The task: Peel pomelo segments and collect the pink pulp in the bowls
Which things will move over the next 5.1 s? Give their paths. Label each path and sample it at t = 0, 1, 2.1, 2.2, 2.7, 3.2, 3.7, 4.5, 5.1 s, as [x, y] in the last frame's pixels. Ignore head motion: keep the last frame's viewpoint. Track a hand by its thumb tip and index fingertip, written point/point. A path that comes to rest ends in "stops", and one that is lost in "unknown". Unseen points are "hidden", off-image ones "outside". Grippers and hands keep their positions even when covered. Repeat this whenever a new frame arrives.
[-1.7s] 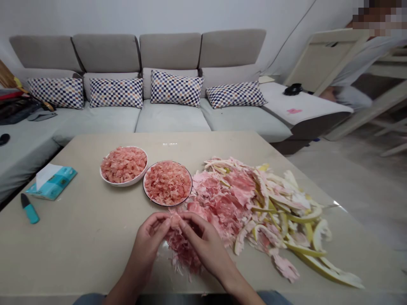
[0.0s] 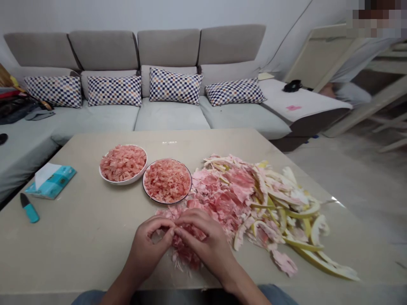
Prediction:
pink pomelo segment: [174, 228] [165, 217] [177, 222] [176, 219] [175, 221] [175, 218] [163, 214] [166, 215] [159, 208]
left hand: [173, 230]/[177, 232] [164, 214]/[168, 218] [178, 225]/[176, 217] [175, 222]/[174, 218] [175, 224]/[173, 221] [173, 222]/[171, 221] [163, 211]/[163, 210] [166, 214]/[165, 212] [161, 209]/[161, 206]
right hand: [177, 228]/[173, 224] [172, 201]/[168, 193] [179, 218]/[173, 213] [179, 219]/[175, 210] [177, 224]/[174, 224] [182, 217]/[178, 218] [176, 181]/[175, 181] [167, 217]/[165, 214] [174, 174]/[166, 171]

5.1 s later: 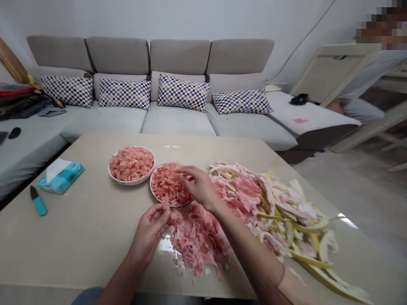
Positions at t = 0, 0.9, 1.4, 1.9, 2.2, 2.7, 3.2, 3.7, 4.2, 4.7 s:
pink pomelo segment: [167, 210] [176, 216] [173, 215] [175, 215] [175, 214] [169, 210] [172, 213] [175, 216] [175, 216] [169, 215]
left hand: [170, 211]/[169, 209] [178, 219]/[177, 216] [176, 217]/[175, 217] [176, 217]/[175, 215] [175, 217]/[174, 217] [174, 214]/[171, 211] [176, 217]/[174, 214] [179, 219]/[175, 217] [179, 219]/[175, 217] [172, 215]/[169, 212]
right hand: [183, 178]/[176, 174] [176, 213]/[177, 218] [176, 214]/[176, 215] [180, 210]/[178, 220] [182, 207]/[180, 217] [183, 180]/[179, 178] [176, 209]/[174, 205] [176, 211]/[177, 218] [176, 212]/[179, 219] [189, 195]/[189, 201]

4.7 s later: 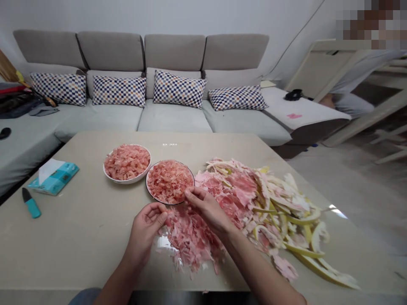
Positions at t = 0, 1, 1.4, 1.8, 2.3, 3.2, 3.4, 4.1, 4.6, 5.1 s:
left hand: [168, 212]/[165, 210] [165, 209]/[163, 208] [165, 211]/[163, 208] [167, 211]/[164, 209] [168, 212]/[165, 210] [165, 209]/[163, 204] [166, 211]/[163, 206] [163, 208]/[162, 208] [164, 207]/[164, 208] [169, 212]/[167, 201]
right hand: [185, 192]/[185, 198] [172, 206]/[169, 202] [169, 211]/[165, 208] [172, 211]/[166, 208] [169, 210]/[166, 208] [167, 211]/[166, 204] [169, 210]/[169, 210] [170, 211]/[168, 205] [177, 200]/[172, 201] [174, 202]/[171, 199]

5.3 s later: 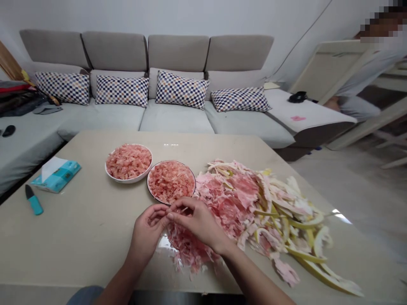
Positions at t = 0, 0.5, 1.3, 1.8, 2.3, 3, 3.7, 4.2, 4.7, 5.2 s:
pink pomelo segment: [168, 214] [171, 213] [167, 213] [166, 212] [158, 208] [168, 210] [167, 213] [170, 211] stops
left hand: [173, 215]/[169, 209] [170, 213]/[168, 209] [168, 209]/[165, 207] [166, 209]/[163, 207] [157, 202]/[156, 198] [172, 213]/[165, 205] [171, 213]/[166, 211] [171, 212]/[168, 211] [168, 212]/[166, 211] [168, 210]/[164, 208]
right hand: [169, 214]/[169, 214] [172, 209]/[173, 215] [169, 207]/[169, 211] [176, 195]/[176, 200] [177, 191]/[171, 188] [169, 206]/[167, 206] [167, 211]/[166, 207] [172, 206]/[169, 208] [176, 200]/[175, 204] [172, 206]/[169, 204]

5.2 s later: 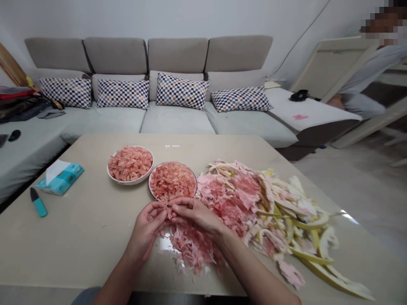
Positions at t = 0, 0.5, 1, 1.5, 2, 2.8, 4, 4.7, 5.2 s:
pink pomelo segment: [169, 210] [168, 211] [170, 211] [172, 212] [180, 201] hidden hidden hidden hidden
left hand: [169, 211]/[166, 209] [171, 211]/[167, 209] [170, 211]/[168, 208] [172, 213]/[170, 212] [175, 207]/[184, 204] [176, 190]/[176, 191] [166, 173]/[165, 169] [176, 170]/[182, 167] [176, 167]/[178, 165]
right hand: [174, 207]/[170, 205] [169, 214]/[169, 210] [171, 210]/[167, 207] [179, 205]/[181, 211] [192, 193]/[191, 193] [186, 197]/[186, 199] [185, 191]/[181, 192] [181, 155]/[174, 163] [189, 156]/[178, 158]

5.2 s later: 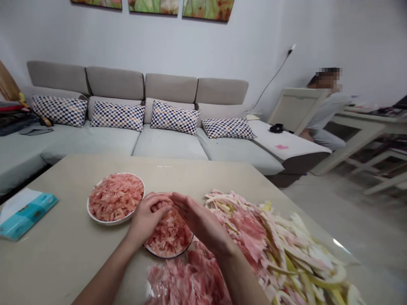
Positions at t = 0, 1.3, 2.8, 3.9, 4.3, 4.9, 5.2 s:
left hand: [170, 205]/[172, 202] [171, 212]/[173, 210] [170, 206]/[170, 207] [159, 197]/[163, 194] [167, 206]/[172, 192] [171, 209]/[169, 208] [170, 205]/[167, 204]
right hand: [186, 195]/[173, 195] [176, 205]/[173, 210] [176, 207]/[172, 209] [176, 207]/[171, 204] [171, 211]/[167, 203] [172, 210]/[169, 211] [171, 209]/[170, 207]

